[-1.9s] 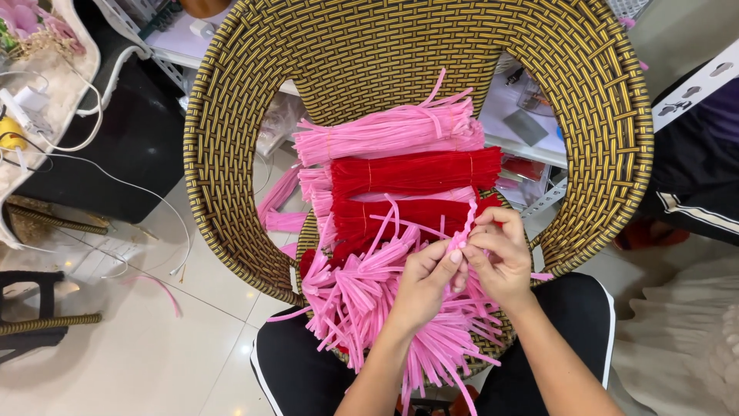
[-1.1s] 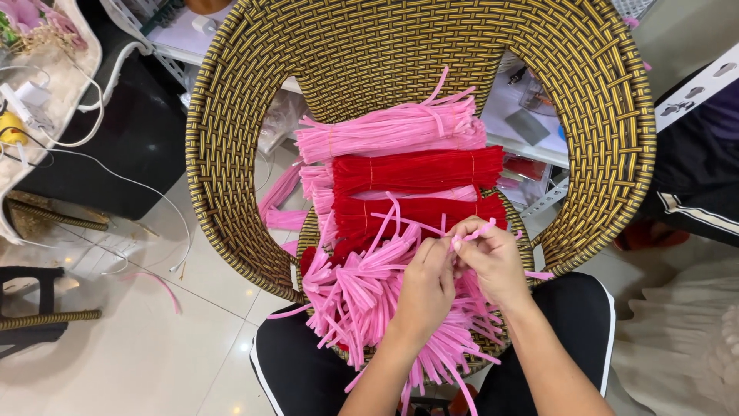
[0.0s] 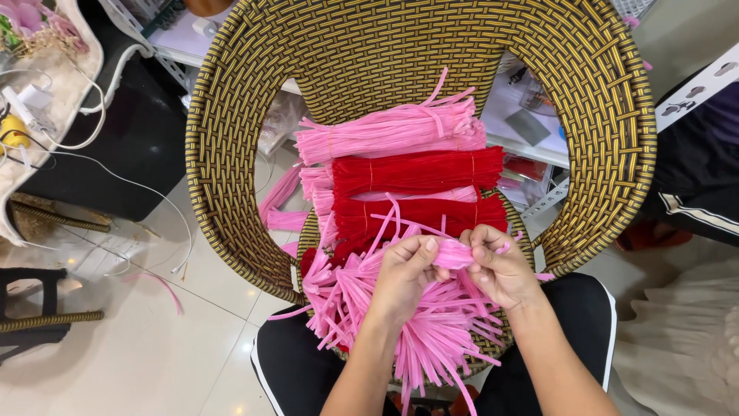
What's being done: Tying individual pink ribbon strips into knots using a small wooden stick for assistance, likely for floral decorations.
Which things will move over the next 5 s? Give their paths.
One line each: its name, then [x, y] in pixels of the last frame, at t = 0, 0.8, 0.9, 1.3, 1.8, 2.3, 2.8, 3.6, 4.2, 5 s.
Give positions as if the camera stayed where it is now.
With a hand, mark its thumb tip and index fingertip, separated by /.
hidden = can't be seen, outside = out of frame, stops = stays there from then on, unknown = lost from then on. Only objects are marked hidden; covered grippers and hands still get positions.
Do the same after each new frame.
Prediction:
pink pipe-cleaner petal bundle: [453, 254] [445, 242] [445, 243] [448, 251] [448, 243] [445, 246] [453, 235] [458, 237] [462, 230] [447, 233]
left hand: [438, 241]/[447, 239] [449, 241]/[445, 229] [446, 243]/[442, 235] [451, 247]/[449, 238] [450, 242]/[449, 230] [446, 247]/[446, 239] [450, 249]/[452, 239] [459, 255]/[458, 246] [449, 245]/[450, 246] [439, 237]/[436, 233]
right hand: [472, 246]/[474, 244] [445, 261]/[446, 260] [441, 260]/[451, 267] [444, 265]/[451, 273] [446, 255]/[449, 262] [445, 252]/[444, 241] [458, 237]/[459, 235] [461, 223]/[460, 219] [455, 229]/[453, 230] [451, 236]/[449, 236]

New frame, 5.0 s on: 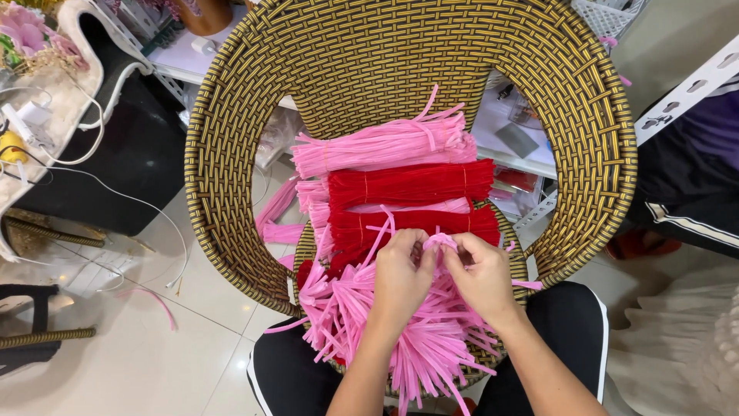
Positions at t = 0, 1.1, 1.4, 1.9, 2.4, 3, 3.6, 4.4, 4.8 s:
pink pipe-cleaner petal bundle: [440, 245] [436, 252] [439, 259] [426, 245] [412, 240] [405, 308] [395, 311] hidden hidden
fan-shaped pink pipe-cleaner bundle: hidden hidden hidden hidden hidden hidden [378, 275] [415, 239] [421, 237]
left hand: [431, 250]/[429, 246] [428, 236]/[438, 221] [434, 237]/[440, 230] [436, 245]/[433, 228] [412, 228]/[409, 222] [392, 299]/[385, 319] [362, 291]/[366, 276] [409, 233]/[414, 224] [419, 237]/[419, 235]
right hand: [443, 249]/[441, 249] [439, 262]/[443, 281] [442, 264]/[452, 286] [439, 263]/[442, 287] [445, 262]/[461, 294] [456, 243]/[468, 264] [455, 253]/[452, 251] [457, 250]/[444, 241] [467, 256]/[455, 254]

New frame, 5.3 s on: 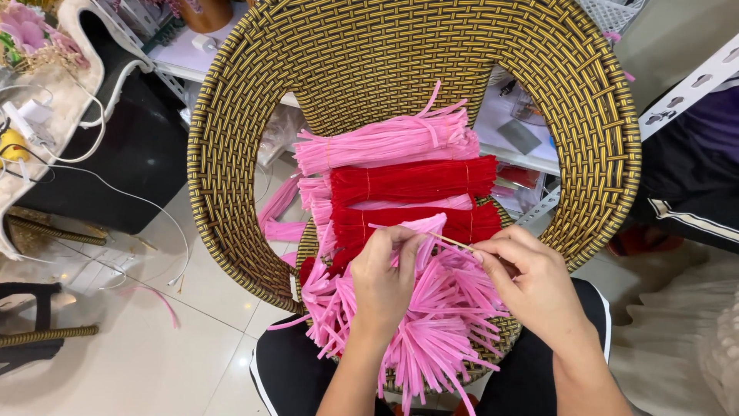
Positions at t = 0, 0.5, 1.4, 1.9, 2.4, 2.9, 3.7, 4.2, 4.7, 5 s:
fan-shaped pink pipe-cleaner bundle: [423, 232] [443, 236] [434, 264] [443, 283] [452, 257] [440, 287] [441, 288] [448, 274] [454, 258] [449, 280]
thin wooden stick: [453, 243] [440, 218] [436, 266] [431, 284] [466, 247] [428, 303] [422, 292] [453, 271] [444, 277] [440, 280]
left hand: [421, 238]/[411, 236] [453, 256]/[452, 253] [422, 247]/[415, 247] [450, 244]/[448, 247] [425, 261]/[410, 263] [448, 249]/[439, 250] [448, 254]/[446, 255] [429, 265]/[422, 267] [429, 260]/[424, 263] [440, 264]/[440, 266]
right hand: [479, 256]/[472, 251] [469, 235]/[455, 224] [467, 256]/[462, 263] [462, 279]/[457, 277] [479, 249]/[478, 249] [450, 289]/[449, 293] [445, 289]/[449, 282] [469, 266]/[473, 269] [473, 258]/[479, 265] [460, 281]/[466, 282]

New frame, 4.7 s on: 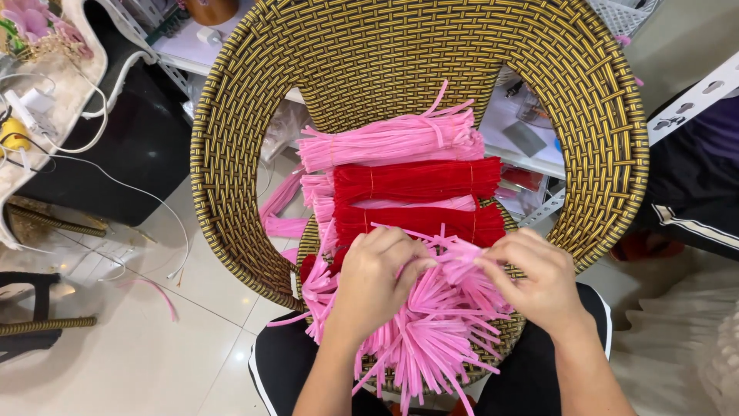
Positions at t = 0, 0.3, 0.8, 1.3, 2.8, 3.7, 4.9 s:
fan-shaped pink pipe-cleaner bundle: [458, 259] [452, 281] [464, 248] [457, 264] [462, 277] [455, 247] [449, 277]
thin wooden stick: [448, 277] [443, 281] [464, 240] [452, 269] [450, 296] [441, 239] [449, 258]
left hand: [433, 260]/[428, 262] [444, 265]/[444, 266] [439, 252]/[436, 255] [443, 244]/[441, 242] [450, 290]/[445, 291] [442, 248]/[441, 242] [429, 253]/[431, 252]
right hand: [477, 259]/[483, 266] [463, 282]/[469, 283] [488, 242]/[492, 248] [472, 261]/[479, 269] [474, 280]/[480, 288] [471, 256]/[475, 254] [471, 255]/[465, 260]

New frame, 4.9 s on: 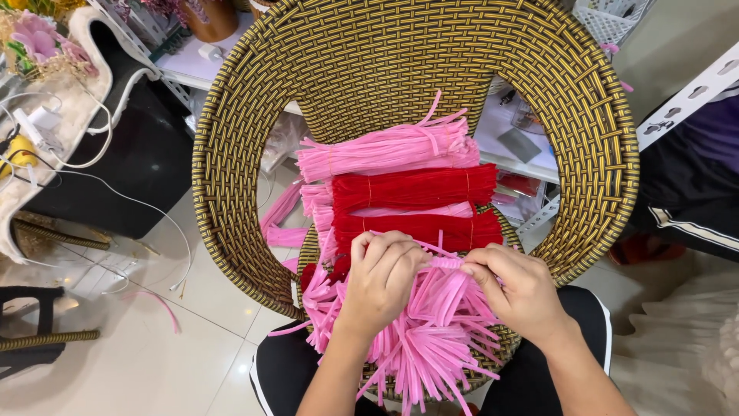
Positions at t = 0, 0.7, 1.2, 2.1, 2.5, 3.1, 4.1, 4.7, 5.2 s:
fan-shaped pink pipe-cleaner bundle: [445, 283] [430, 264] [404, 263] [459, 273] [464, 286] [464, 276] [459, 261] [451, 257] [454, 280]
thin wooden stick: [445, 265] [457, 264] [471, 274] [477, 237] [505, 235] [478, 238] [437, 243] [437, 272] [431, 292]
left hand: [424, 260]/[426, 259] [421, 258]/[421, 261] [404, 254]/[404, 250] [451, 272]/[447, 264] [456, 284]/[459, 283] [439, 269]/[445, 264] [444, 262]/[446, 257] [433, 268]/[426, 268] [450, 263]/[450, 260]
right hand: [466, 262]/[460, 266] [481, 262]/[476, 262] [471, 285]/[469, 283] [460, 274]/[444, 252] [465, 279]/[459, 274] [462, 275]/[462, 271] [469, 259]/[459, 244] [471, 274]/[466, 277] [457, 285]/[454, 285]

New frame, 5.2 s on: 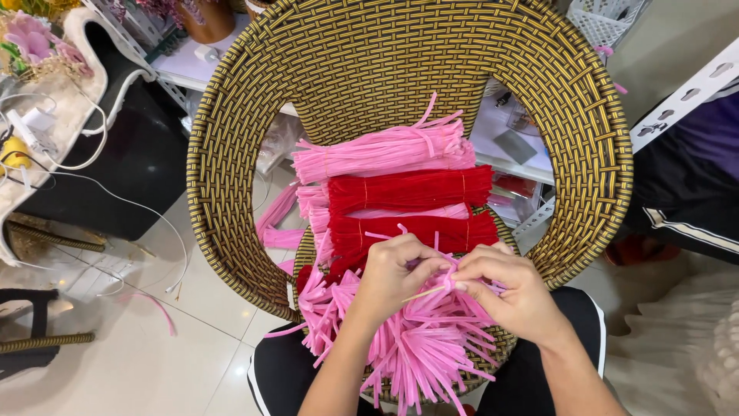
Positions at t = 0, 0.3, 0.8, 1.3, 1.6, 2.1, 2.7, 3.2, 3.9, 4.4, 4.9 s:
fan-shaped pink pipe-cleaner bundle: [450, 281] [454, 254] [454, 268] [447, 278] [456, 254] [439, 278] [442, 277] [440, 277] [437, 290] [442, 255] [446, 293]
thin wooden stick: [427, 292] [459, 255] [439, 284] [429, 286] [447, 256] [437, 284] [432, 286] [423, 283] [425, 300] [445, 249] [447, 301]
left hand: [447, 264]/[446, 261] [434, 272]/[425, 268] [441, 256]/[437, 260] [441, 267]/[440, 264] [421, 271]/[426, 270] [423, 270]/[420, 272] [425, 266]/[417, 267] [431, 268]/[431, 270] [429, 291]/[427, 293] [420, 250]/[416, 247] [433, 312]/[433, 315]
right hand: [453, 286]/[451, 286] [476, 259]/[471, 259] [472, 274]/[467, 277] [458, 281]/[454, 282] [478, 259]/[475, 261] [457, 279]/[457, 285] [460, 279]/[460, 287] [456, 282]/[454, 280] [456, 283]/[454, 292] [462, 254]/[458, 257] [461, 287]/[463, 295]

